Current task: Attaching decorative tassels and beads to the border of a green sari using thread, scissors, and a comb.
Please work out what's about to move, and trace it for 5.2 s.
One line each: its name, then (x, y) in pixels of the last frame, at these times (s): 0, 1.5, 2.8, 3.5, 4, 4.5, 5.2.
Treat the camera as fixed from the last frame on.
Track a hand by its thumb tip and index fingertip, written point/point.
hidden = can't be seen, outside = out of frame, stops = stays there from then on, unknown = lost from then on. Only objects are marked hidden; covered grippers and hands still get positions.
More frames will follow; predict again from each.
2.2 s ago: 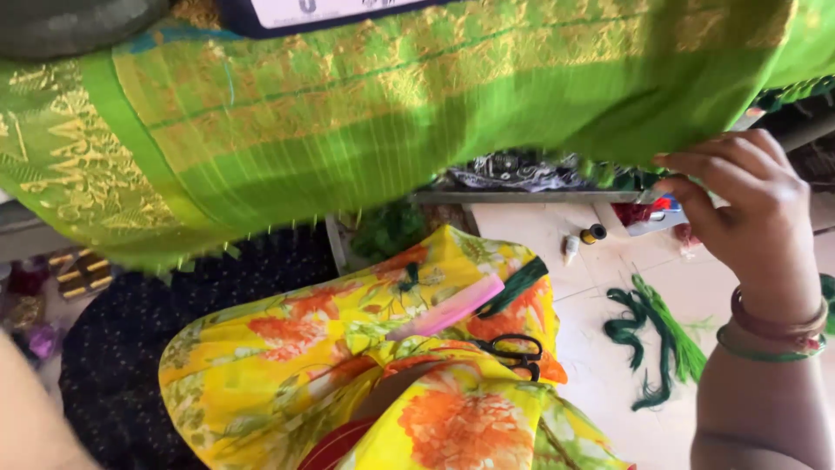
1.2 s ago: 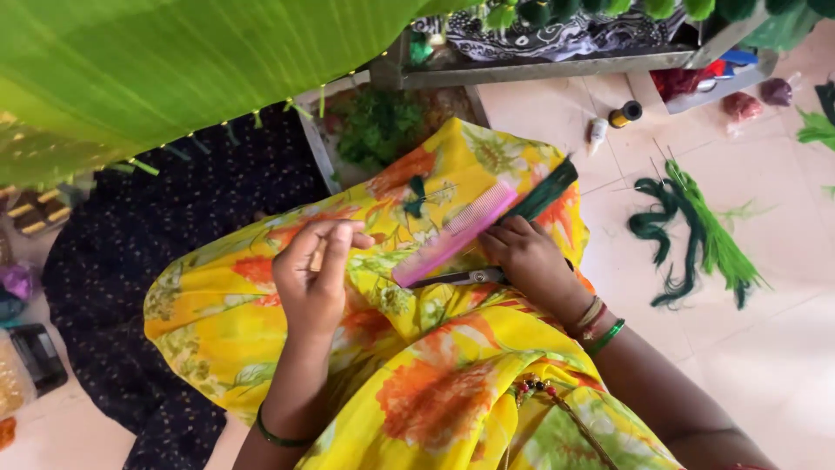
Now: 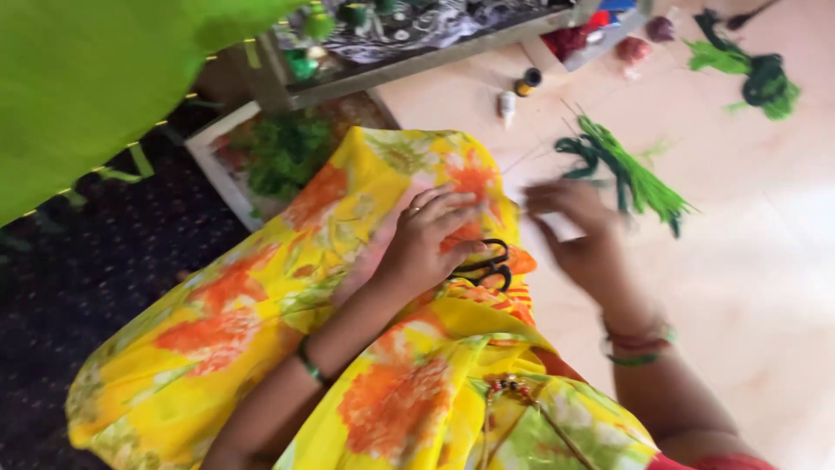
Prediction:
pink comb: (374, 251) (506, 159) (460, 173) (524, 129) (477, 121) (531, 112) (510, 130)
dark green thread bundle with needle: hidden (165, 209) (432, 191) (438, 200) (431, 195) stops
left hand: (475, 247)/(475, 213) (128, 206)/(125, 197) (372, 239)/(377, 245) (375, 251)/(380, 255) (367, 259)/(371, 263) (351, 259)/(355, 263) (351, 256)/(356, 259)
right hand: (542, 218)/(536, 208) (466, 201)/(462, 194) (501, 182)/(499, 173) (536, 160)/(542, 154) (504, 175)/(507, 159) (534, 161)/(533, 153) (527, 185)/(526, 169)

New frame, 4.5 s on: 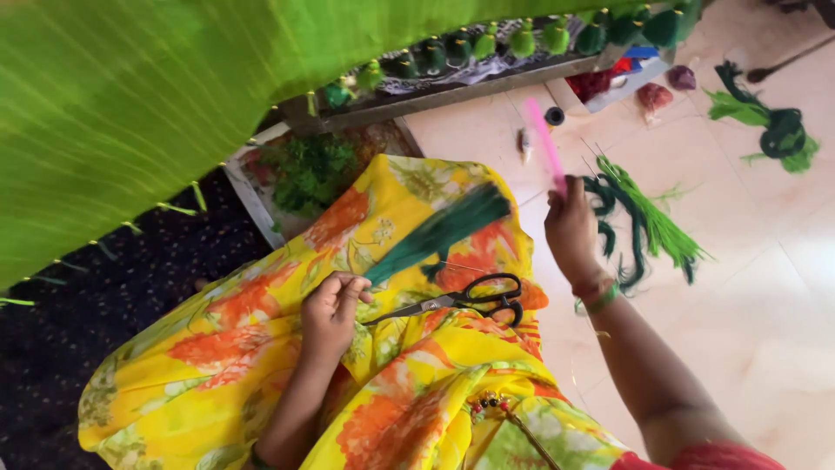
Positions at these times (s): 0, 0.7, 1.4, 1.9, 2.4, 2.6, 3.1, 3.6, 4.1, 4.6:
green sari with gold border: (170, 78) (170, 78) (170, 78) (170, 78) (170, 78) (170, 78) (168, 65) (155, 105) (163, 112) (157, 117)
pink comb: (547, 150) (526, 166) (458, 244) (398, 329) stops
dark green thread bundle with needle: (437, 234) (440, 229) (320, 257) (357, 274) (467, 171) (524, 154) (440, 204) (358, 211) stops
left hand: (360, 280)/(364, 285) (360, 277)/(365, 281) (259, 261)/(256, 258) (388, 271)/(379, 237) (340, 259)/(340, 263) (329, 213)/(291, 163) (319, 175)/(322, 171) (340, 230)/(342, 214) (347, 243)/(345, 226) (344, 244)/(347, 232)
right hand: (547, 198)/(547, 190) (539, 220)/(539, 205) (521, 258)/(506, 240) (384, 257)/(369, 254) outside (732, 5)/(706, 4) (472, 151)/(457, 146) (389, 209)/(359, 210) (396, 200)/(372, 203) (387, 200)/(361, 203)

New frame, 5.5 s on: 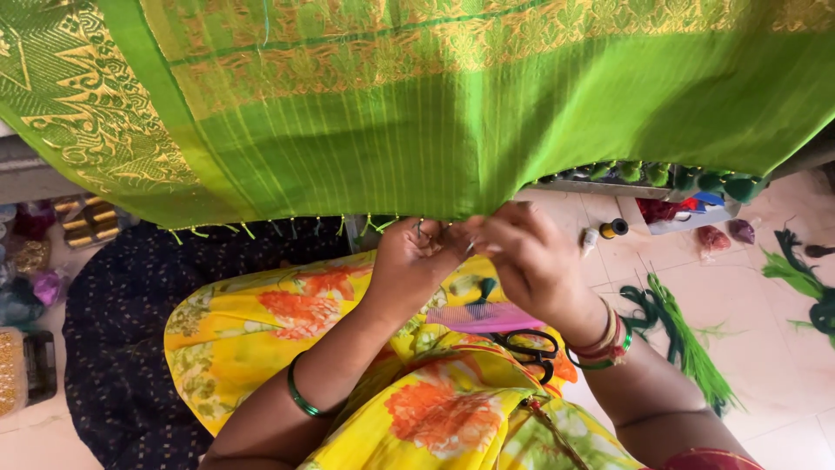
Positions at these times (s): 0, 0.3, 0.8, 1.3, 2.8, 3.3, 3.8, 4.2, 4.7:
green sari with gold border: (404, 98) (410, 96) (426, 103) (423, 101) (419, 94) (408, 87) (415, 88) (430, 81) (419, 78)
dark green thread bundle with needle: hidden hidden hidden hidden (591, 130) (636, 110) (636, 248) (476, 280) (455, 233)
left hand: (469, 240)/(472, 231) (473, 238)/(470, 234) (495, 227)/(514, 224) (496, 220)/(507, 219) (486, 218)/(492, 225) (468, 211)/(477, 209) (464, 221)/(464, 212) (480, 208)/(489, 201) (453, 214)/(466, 210)
right hand: (497, 240)/(478, 226) (527, 219)/(515, 217) (528, 221)/(532, 216) (543, 207)/(551, 215) outside/(819, 24) unknown

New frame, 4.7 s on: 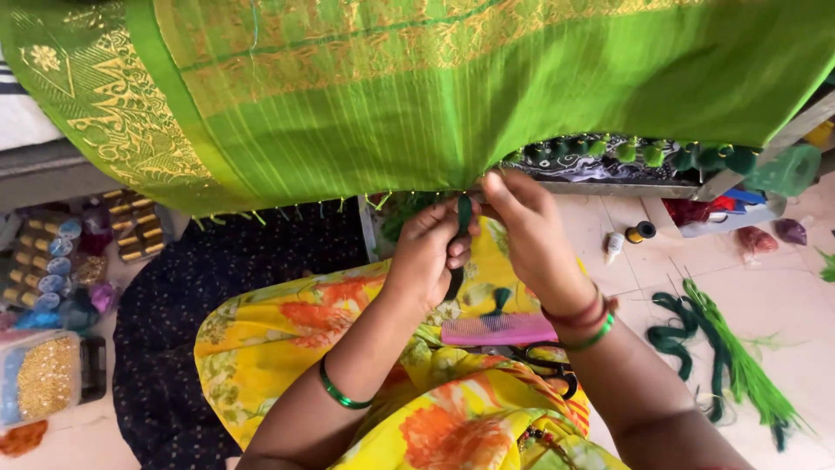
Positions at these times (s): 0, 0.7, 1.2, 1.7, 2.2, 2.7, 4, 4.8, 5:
green sari with gold border: (417, 85) (416, 88) (412, 98) (364, 148) (408, 110) (401, 93) (413, 73) (423, 86) (427, 91)
pink comb: (504, 329) (504, 329) (504, 329) (487, 313) (510, 298) (557, 294) (519, 201) (616, 217) (625, 232)
dark green thread bundle with needle: (462, 235) (470, 203) (463, 232) (458, 201) (452, 199) (436, 210) (442, 227) (464, 222) (464, 235)
left hand: (460, 216)/(473, 212) (469, 218)/(471, 213) (468, 190)/(483, 191) (470, 172)/(477, 172) (470, 168)/(480, 170) (461, 169)/(473, 179) (460, 176)/(467, 188) (474, 201)/(485, 194) (471, 201)/(483, 195)
right hand: (490, 186)/(480, 194) (482, 198)/(481, 186) (475, 212)/(464, 219) (512, 331)/(498, 314) (516, 320)/(506, 303) (597, 289)/(566, 269) (529, 203)/(507, 195) (562, 210)/(596, 206) (581, 221)/(611, 217)

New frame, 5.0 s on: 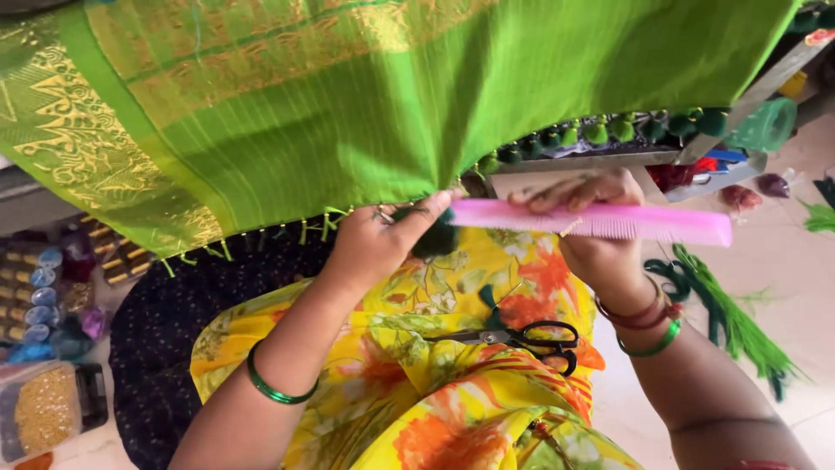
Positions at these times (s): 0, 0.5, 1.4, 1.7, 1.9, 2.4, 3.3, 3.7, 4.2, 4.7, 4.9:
green sari with gold border: (378, 91) (367, 91) (368, 86) (369, 92) (393, 95) (374, 91) (365, 99) (357, 104) (357, 105) (347, 109) (340, 110)
pink comb: (587, 221) (486, 266) (425, 340) stops
dark green thread bundle with needle: (434, 235) (436, 231) (439, 226) (429, 200) (421, 213) (443, 205) (446, 233) (431, 226) (425, 230) (433, 222) (427, 226)
left hand: (438, 200)/(449, 192) (436, 202)/(444, 203) (436, 195)/(447, 197) (437, 210)/(435, 207) (443, 215)/(433, 209) (441, 208)/(443, 201) (439, 210)/(445, 204) (428, 199)/(432, 195) (433, 205)/(430, 197) (421, 205)/(431, 201) (415, 201)/(426, 201)
right hand: (550, 208)/(578, 201) (514, 283)/(501, 271) (449, 212)/(439, 216) (451, 183)/(437, 189) (448, 197)/(439, 211) (465, 185)/(448, 182) (467, 229)/(459, 241) (686, 210)/(669, 199) (534, 289)/(531, 288) (478, 257)/(472, 257) (738, 219)/(712, 208)

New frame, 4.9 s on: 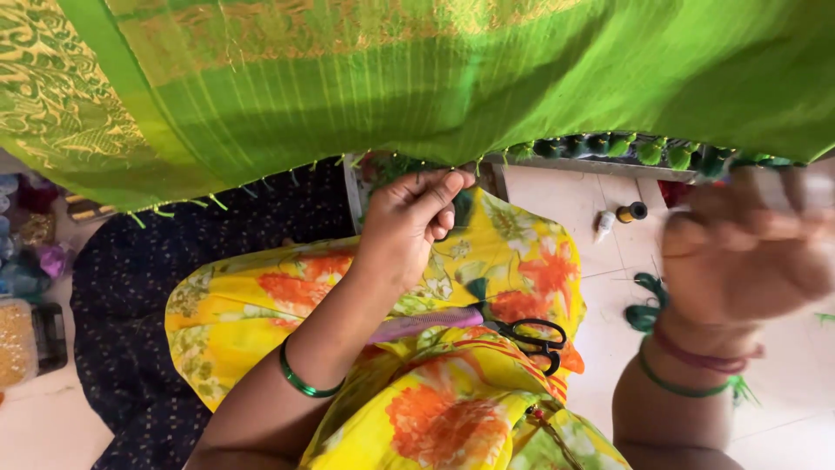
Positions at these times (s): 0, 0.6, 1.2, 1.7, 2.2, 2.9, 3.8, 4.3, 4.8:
green sari with gold border: (391, 72) (402, 73) (391, 63) (399, 62) (399, 62) (399, 43) (410, 60) (400, 48) (404, 56)
dark green thread bundle with needle: (462, 209) (458, 209) (455, 208) (451, 204) (454, 233) hidden (417, 236) (428, 225) (426, 223)
thin gold thread: hidden (465, 244) (461, 232) (465, 235) (480, 200) (418, 165) (457, 190) (448, 188) (451, 199)
left hand: (454, 181)/(464, 183) (459, 199)/(472, 194) (449, 179)/(458, 180) (447, 172)/(456, 174) (468, 208)/(469, 208) (435, 180)/(442, 170) (437, 196)/(440, 193) stops
right hand: (808, 248)/(785, 234) (465, 259)/(445, 209) (478, 248)/(480, 230) (493, 260)/(492, 244) (507, 202)/(500, 196) (434, 157)/(425, 153) (480, 193)/(477, 183) (469, 200)/(469, 172) (473, 197)/(477, 178)

